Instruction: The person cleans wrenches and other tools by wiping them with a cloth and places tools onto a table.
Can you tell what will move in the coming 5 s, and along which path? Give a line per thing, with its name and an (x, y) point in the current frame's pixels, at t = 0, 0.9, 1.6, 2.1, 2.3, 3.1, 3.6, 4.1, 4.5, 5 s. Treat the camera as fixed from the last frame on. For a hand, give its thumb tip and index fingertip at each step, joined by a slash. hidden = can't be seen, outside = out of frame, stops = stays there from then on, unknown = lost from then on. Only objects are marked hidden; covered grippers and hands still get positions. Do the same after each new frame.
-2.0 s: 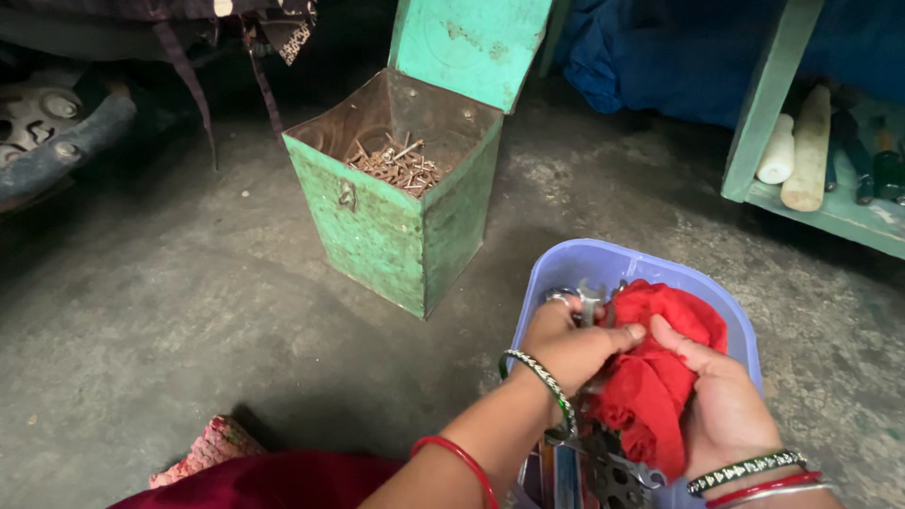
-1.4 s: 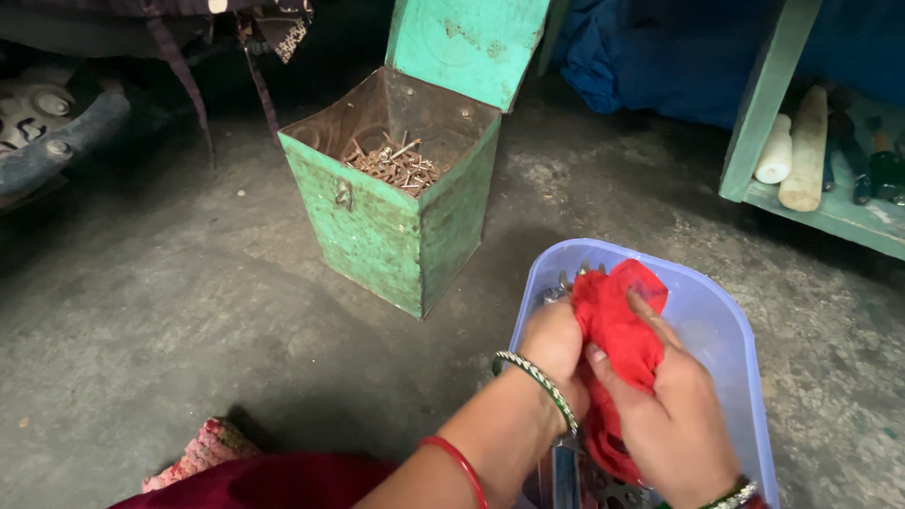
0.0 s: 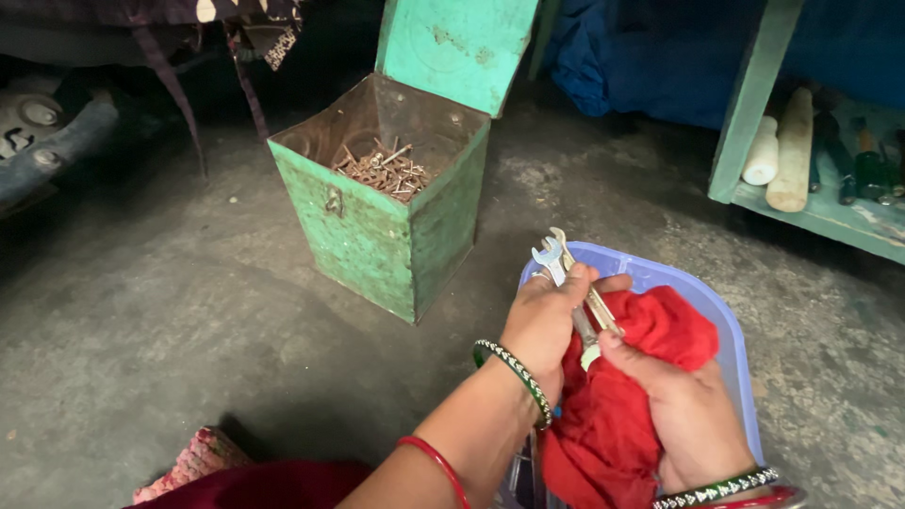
red cloth: (622, 393) (678, 329) (724, 339) (681, 373) (626, 380) (651, 382) (710, 378) (699, 322) (674, 292) (646, 310)
bunch of steel open-end wrenches: (577, 294) hidden hidden (576, 317) (551, 271) (585, 285) (554, 261) (594, 298) (605, 322) hidden
left hand: (577, 265)/(591, 278) (661, 282)/(657, 358) (725, 339)/(671, 430) (565, 270)/(586, 289) (558, 260)/(580, 269) (607, 288)/(619, 308) (556, 265)/(583, 282) (548, 233)/(607, 302) (560, 233)/(602, 320) (567, 230)/(609, 336)
right hand: (613, 340)/(616, 305) (659, 328)/(656, 288) (725, 304)/(718, 294) (708, 297)/(684, 296) (593, 359)/(598, 307) (651, 308)/(645, 294) (728, 283)/(703, 304) (694, 326)/(712, 279) (690, 356)/(671, 300) (651, 373)/(635, 315)

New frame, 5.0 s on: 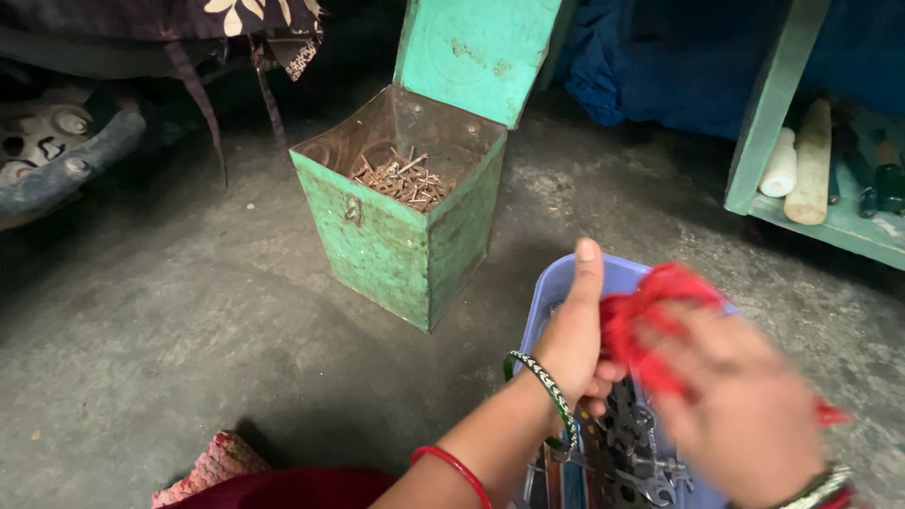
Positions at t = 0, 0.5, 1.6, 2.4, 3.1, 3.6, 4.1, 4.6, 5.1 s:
red cloth: (658, 322) (635, 324) (630, 326) (654, 311) (630, 322) (725, 361) (721, 341) (654, 311) (645, 310)
left hand: (580, 243)/(621, 349) (578, 241)/(612, 342) (578, 251)/(610, 344) (586, 248)/(618, 341) (577, 249)/(610, 346) (607, 290)/(649, 341) (640, 337)/(640, 328) (623, 355)/(614, 354) (635, 352)/(618, 351)
right hand: (662, 386)/(646, 328) (638, 395)/(629, 338) (626, 400)/(618, 343) (646, 379)/(643, 315) (626, 394)/(619, 340) (741, 331)/(736, 316) (730, 315)/(748, 276) (663, 394)/(639, 335) (656, 393)/(630, 336)

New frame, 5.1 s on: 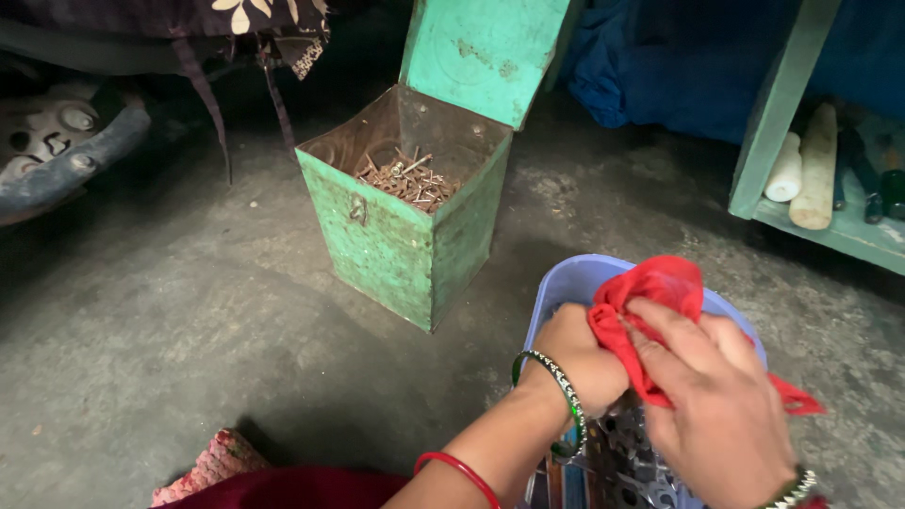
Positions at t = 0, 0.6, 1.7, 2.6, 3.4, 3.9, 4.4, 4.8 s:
red cloth: (648, 311) (665, 307) (665, 311) (698, 301) (634, 340) (647, 347) (654, 338) (656, 338)
bunch of steel open-end wrenches: hidden hidden hidden (606, 299) (630, 282) (603, 281) (631, 283) (632, 282)
left hand: (637, 352)/(620, 352) (634, 355)/(639, 346) (630, 350)/(643, 348) (596, 305)/(607, 303) (592, 299)/(615, 306) (617, 295)/(602, 297) (601, 307)/(616, 310) (601, 300)/(615, 308)
right hand: (658, 393)/(632, 336) (676, 381)/(656, 312) (677, 381)/(650, 312) (716, 363)/(690, 288) (649, 397)/(624, 326) (651, 380)/(653, 320) (668, 377)/(652, 302) (664, 372)/(663, 305)

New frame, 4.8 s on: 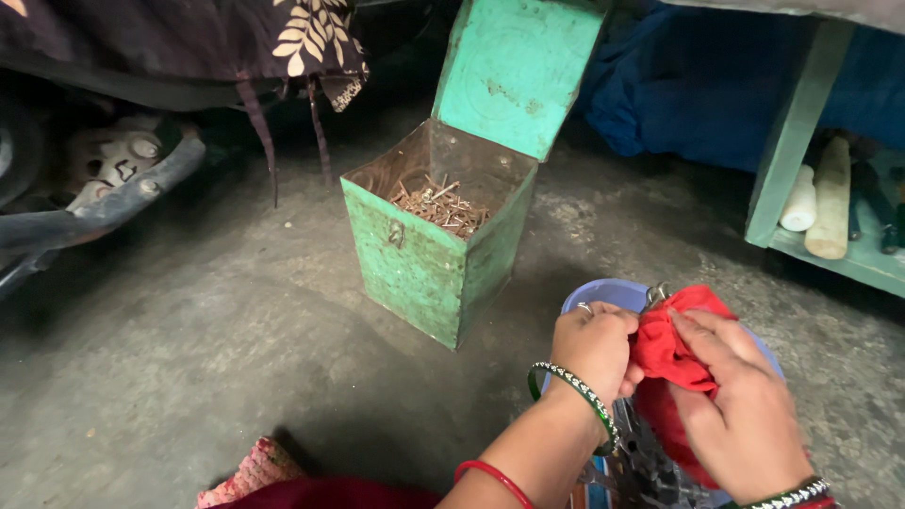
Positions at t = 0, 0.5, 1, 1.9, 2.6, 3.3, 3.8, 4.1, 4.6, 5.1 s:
red cloth: (676, 353) (720, 364) (759, 328) outside outside outside outside (852, 279) (736, 358) (671, 388)
bunch of steel open-end wrenches: (652, 300) (663, 300) (774, 216) outside hidden hidden hidden hidden hidden hidden
left hand: (622, 316)/(636, 324) (646, 299)/(661, 309) (702, 350)/(709, 355) outside outside outside outside (821, 238)/(756, 265) (697, 257)/(750, 314) (609, 386)/(586, 375)
right hand: (684, 386)/(682, 321) (727, 374)/(732, 315) (771, 374)/(768, 305) outside outside outside outside (884, 232)/(883, 198) (724, 395)/(723, 353) (700, 413)/(680, 389)

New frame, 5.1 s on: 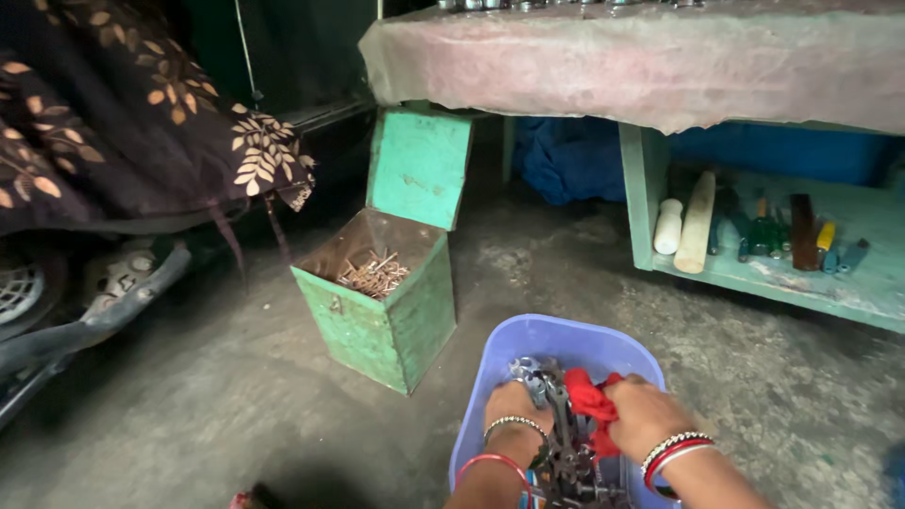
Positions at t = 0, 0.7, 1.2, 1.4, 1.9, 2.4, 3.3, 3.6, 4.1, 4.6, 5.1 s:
red cloth: (594, 404) (591, 412) (588, 420) (585, 418) (584, 416) (627, 390) (622, 412) (649, 376) (783, 326) outside (894, 275)
pair of slim blue and orange cartons: (532, 489) (532, 489) (532, 489) (530, 471) (526, 437) (540, 455) (558, 381) (585, 336) (731, 283) (848, 238) (841, 217)
left hand: (545, 409)/(528, 402) (544, 442)/(509, 398) (549, 472)/(497, 422) (565, 493)/(492, 418) (555, 475)/(542, 460) (559, 459)/(567, 439) (553, 360)/(569, 360) (588, 342)/(561, 340) (718, 323)/(702, 290) (865, 255)/(825, 236) (842, 273)/(841, 242)
right hand: (618, 423)/(604, 404) (611, 428)/(609, 406) (605, 442)/(604, 414) (595, 440)/(597, 413) (592, 435)/(600, 415) (622, 402)/(629, 396) (587, 411)/(577, 401) (617, 370)/(613, 354) (763, 316)/(768, 302) outside (880, 294)/(885, 281)

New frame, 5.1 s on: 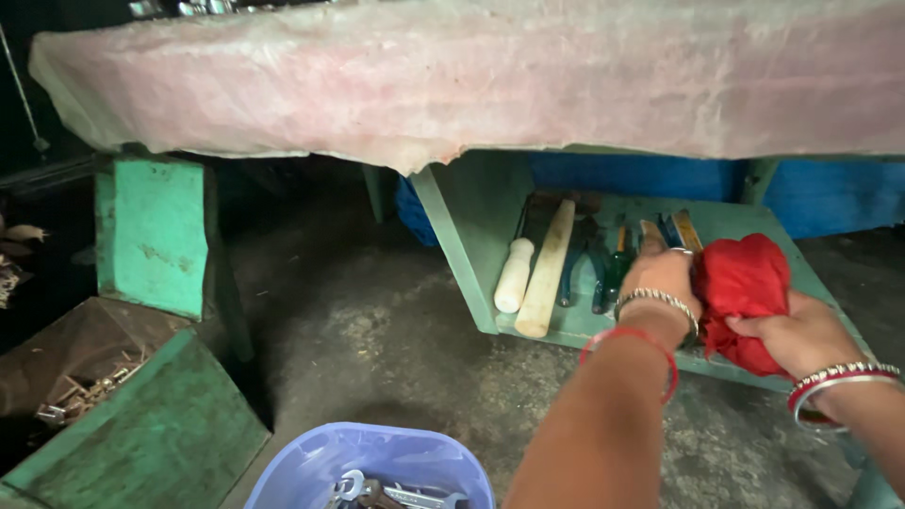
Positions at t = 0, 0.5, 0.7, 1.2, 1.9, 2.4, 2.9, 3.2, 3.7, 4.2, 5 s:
red cloth: (744, 297) (657, 378) (571, 408) outside outside outside outside outside (460, 507) (456, 495) (460, 495)
pair of slim blue and orange cartons: (680, 240) (666, 258) stops
left hand: (691, 303)/(688, 266) (578, 362)/(586, 334) (513, 405)/(520, 374) outside outside outside outside outside (359, 508)/(351, 487) outside outside/(421, 497)
right hand: (733, 321)/(737, 303) (657, 387)/(682, 352) (580, 410)/(604, 384) outside/(471, 501) outside outside (444, 508)/(458, 505) outside/(456, 503) (475, 476)/(486, 481) (468, 470)/(481, 467) (470, 464)/(468, 473)

